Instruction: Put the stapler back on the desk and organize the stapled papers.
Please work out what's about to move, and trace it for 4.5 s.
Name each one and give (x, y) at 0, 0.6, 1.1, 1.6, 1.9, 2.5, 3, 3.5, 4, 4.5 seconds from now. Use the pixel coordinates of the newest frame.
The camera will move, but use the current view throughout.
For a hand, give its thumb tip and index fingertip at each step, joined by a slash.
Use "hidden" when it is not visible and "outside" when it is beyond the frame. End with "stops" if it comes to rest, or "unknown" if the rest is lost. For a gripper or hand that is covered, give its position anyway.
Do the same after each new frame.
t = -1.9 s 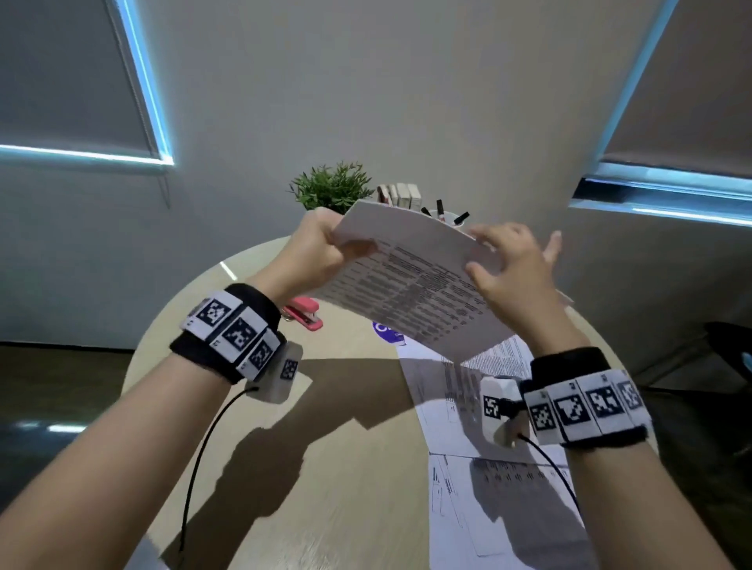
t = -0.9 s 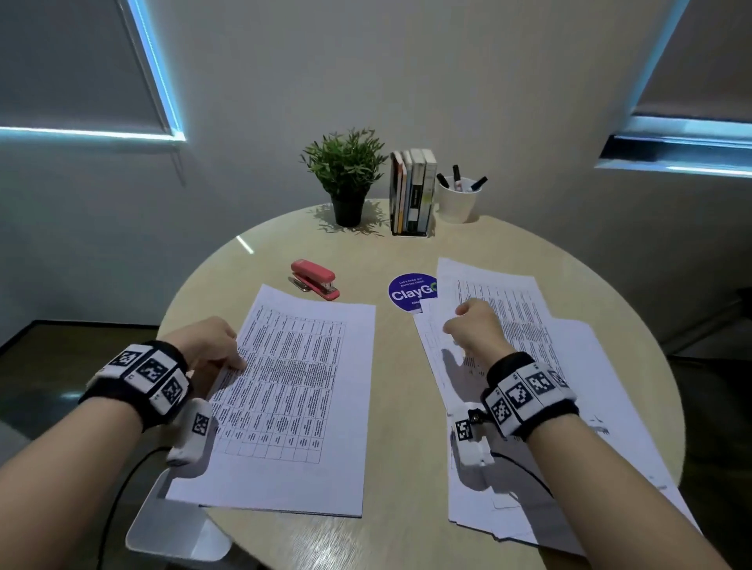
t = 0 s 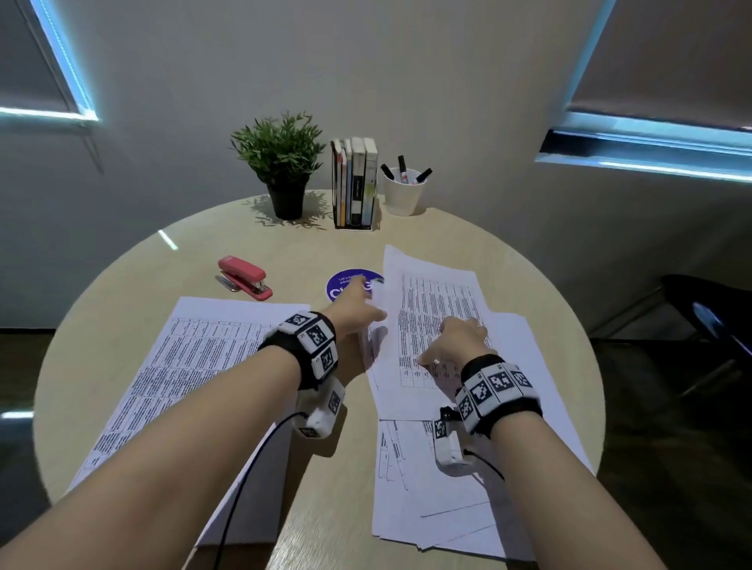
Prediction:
bundle of printed sheets: (432, 329) (444, 287) (492, 139) (438, 209) (411, 228) (428, 251) (414, 289) (421, 291) (430, 285) (415, 279)
left hand: (386, 314)/(364, 283) (385, 308)/(387, 295) (400, 149)/(402, 137) (388, 185)/(387, 169) (363, 199)/(353, 199) (328, 238)/(332, 238) (341, 268)/(343, 249) (349, 262)/(351, 245) (352, 248)/(351, 234) (364, 251)/(370, 234)
right hand: (418, 361)/(441, 334) (479, 304)/(526, 298) (522, 192)/(539, 187) (506, 216)/(510, 197) (474, 256)/(518, 247) (518, 290)/(526, 280) (513, 286)/(528, 263) (523, 282)/(547, 255) (531, 276)/(563, 248) (452, 248)/(448, 222)

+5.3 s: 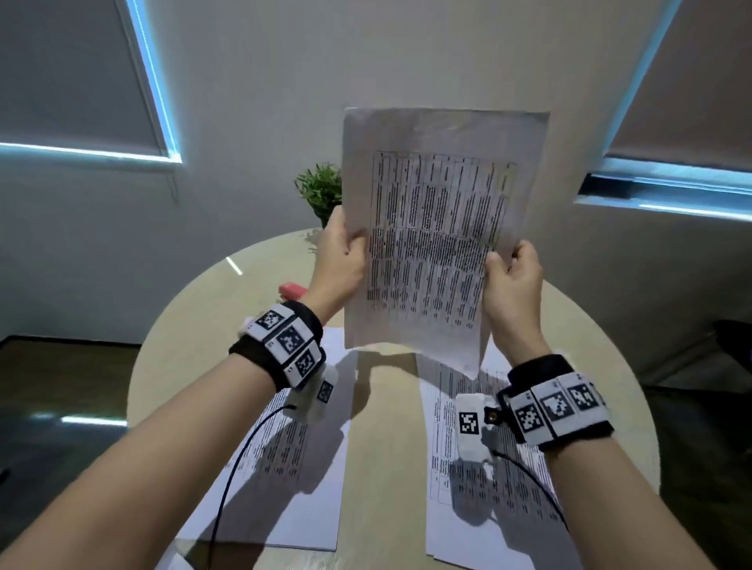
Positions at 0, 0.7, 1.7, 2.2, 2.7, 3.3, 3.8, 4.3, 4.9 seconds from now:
bundle of printed sheets: (435, 241) (370, 293) (275, 418) (273, 421) (304, 429) stops
bundle of printed sheets: (493, 464) (493, 464) (493, 464) (493, 464) (493, 464) (515, 437) (500, 356) (527, 233) (496, 268)
left hand: (364, 234)/(369, 204) (307, 263)/(310, 259) (228, 384)/(217, 377) (233, 370)/(222, 364) (410, 359)/(400, 349) (458, 374)/(447, 368) (450, 316)/(449, 307) (466, 228)/(462, 214) (449, 261)/(451, 245)
right hand: (493, 251)/(489, 242) (433, 287)/(428, 274) (351, 386)/(350, 386) (346, 379)/(349, 379) (495, 408)/(518, 396) (519, 413)/(550, 388) (548, 322)/(547, 316) (559, 247)/(578, 233) (531, 273)/(538, 271)

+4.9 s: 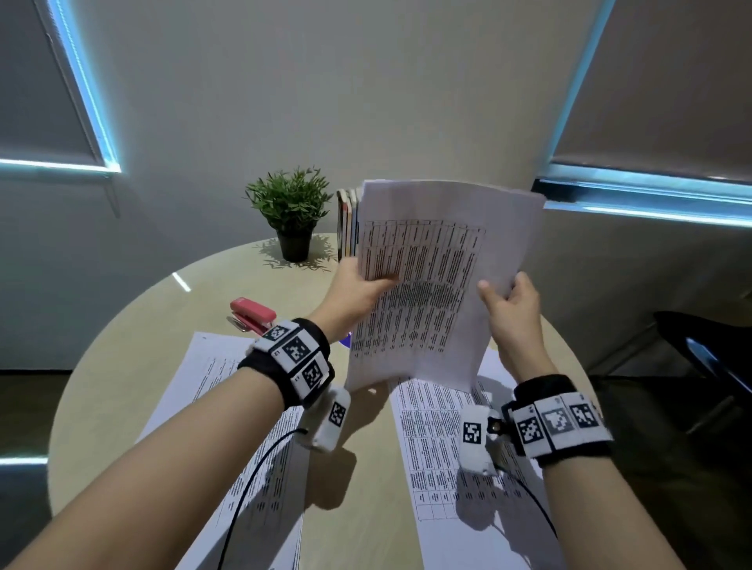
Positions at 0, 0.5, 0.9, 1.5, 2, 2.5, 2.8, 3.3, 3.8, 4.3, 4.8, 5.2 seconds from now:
bundle of printed sheets: (432, 284) (414, 278) (433, 291) (442, 320) (451, 263) (409, 298) (382, 320) (218, 417) (187, 465) (211, 450) stops
left hand: (400, 272)/(402, 255) (342, 255)/(351, 252) (349, 265)/(345, 254) (383, 297)/(385, 282) (382, 253)/(318, 210) (344, 278)/(357, 275) (317, 264)/(325, 263) (175, 365)/(160, 364) (151, 421)/(139, 413) (164, 400)/(152, 373) (282, 354)/(277, 333) (416, 382)/(402, 375)
right hand: (481, 280)/(487, 278) (480, 335)/(479, 326) (516, 307)/(516, 294) (517, 306)/(549, 252) (509, 252)/(505, 251) (463, 305)/(464, 294) (451, 302)/(442, 299) (327, 378)/(338, 381) (305, 419)/(308, 413) (296, 409)/(304, 400) (431, 372)/(449, 358) (507, 408)/(542, 408)

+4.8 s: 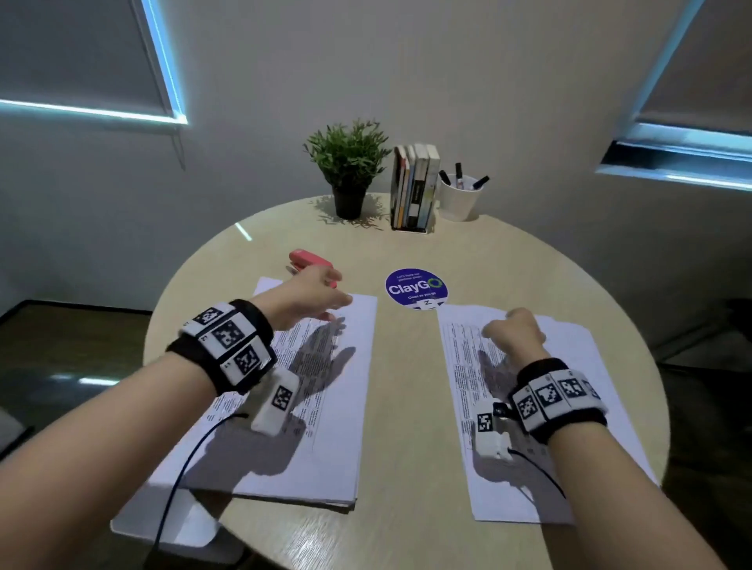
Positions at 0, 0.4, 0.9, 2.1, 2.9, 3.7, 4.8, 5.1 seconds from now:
bundle of printed sheets: (523, 405) (523, 405) (504, 390) (500, 230) (511, 262) (523, 259) (474, 206) (346, 300)
left hand: (342, 301)/(337, 282) (470, 340)/(454, 333) (454, 334)/(437, 335) (463, 212)/(436, 214) (427, 248)/(424, 227) (441, 211)/(439, 177) (395, 218)/(399, 207) (288, 256)/(284, 250)
right hand: (484, 333)/(502, 321) (560, 376)/(597, 380) (505, 372)/(534, 360) (531, 284)/(573, 289) (594, 275)/(598, 265) (564, 223)/(548, 215) (522, 243)/(524, 230) (416, 300)/(415, 296)

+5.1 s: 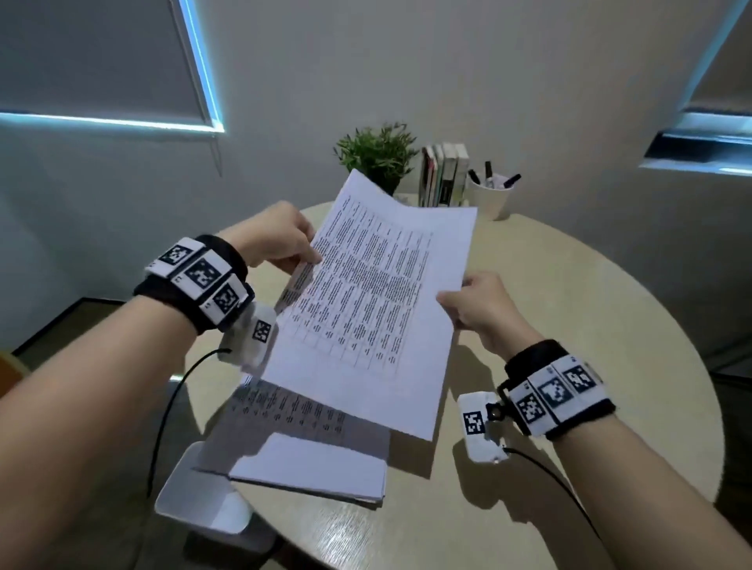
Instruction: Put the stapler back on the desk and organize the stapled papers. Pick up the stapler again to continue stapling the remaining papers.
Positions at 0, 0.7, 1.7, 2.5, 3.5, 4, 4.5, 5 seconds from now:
red stapler: (340, 264) (340, 264) (340, 264) (353, 266) (447, 308) (445, 309) (446, 310) (440, 300)
bundle of printed sheets: (376, 300) (319, 378) (324, 383) (329, 379) (329, 379) (329, 379) (325, 380) (327, 361)
left hand: (320, 256)/(317, 251) (270, 343)/(264, 338) (291, 307)/(273, 291) (343, 271)/(343, 256) (296, 294)/(298, 256) (300, 302)/(299, 274) (301, 299)/(300, 277) (295, 262)/(291, 264)
right hand: (446, 300)/(445, 296) (391, 362)/(391, 360) (389, 327)/(405, 311) (435, 323)/(436, 295) (435, 288)/(432, 306) (433, 290)/(430, 309) (433, 291)/(430, 312) (430, 277)/(421, 299)

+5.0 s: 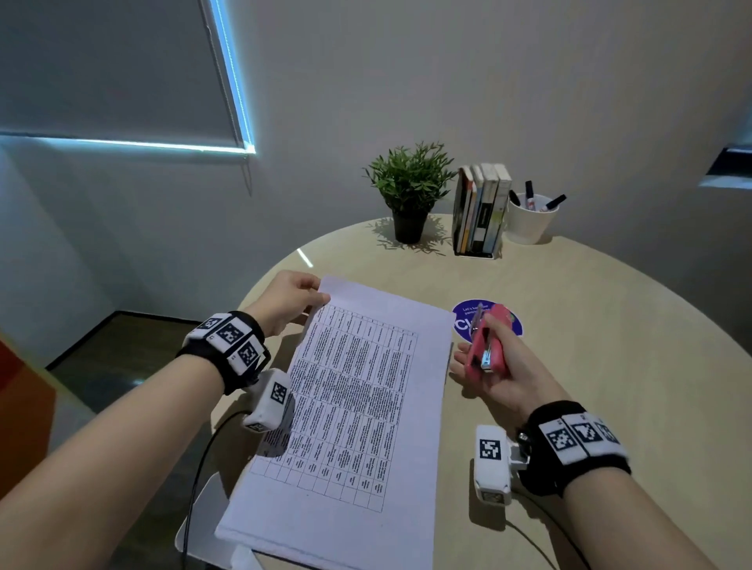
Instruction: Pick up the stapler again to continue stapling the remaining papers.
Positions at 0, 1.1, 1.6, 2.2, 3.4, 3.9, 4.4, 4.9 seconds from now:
red stapler: (486, 343) (438, 261) (428, 259) (439, 257) (598, 335) (517, 361) stops
bundle of printed sheets: (358, 405) (356, 424) (353, 427) (353, 424) (572, 409) stops
left hand: (327, 297)/(323, 300) (383, 293)/(375, 253) (396, 298)/(378, 226) (372, 354)/(376, 304) (483, 340)/(457, 315) (335, 354)/(316, 304) (333, 351)/(327, 304) (333, 349)/(321, 319)
right hand: (474, 317)/(462, 339) (458, 212)/(439, 228) (458, 204)/(437, 222) (470, 207)/(452, 225) (642, 305)/(615, 310) (528, 334)/(515, 342) stops

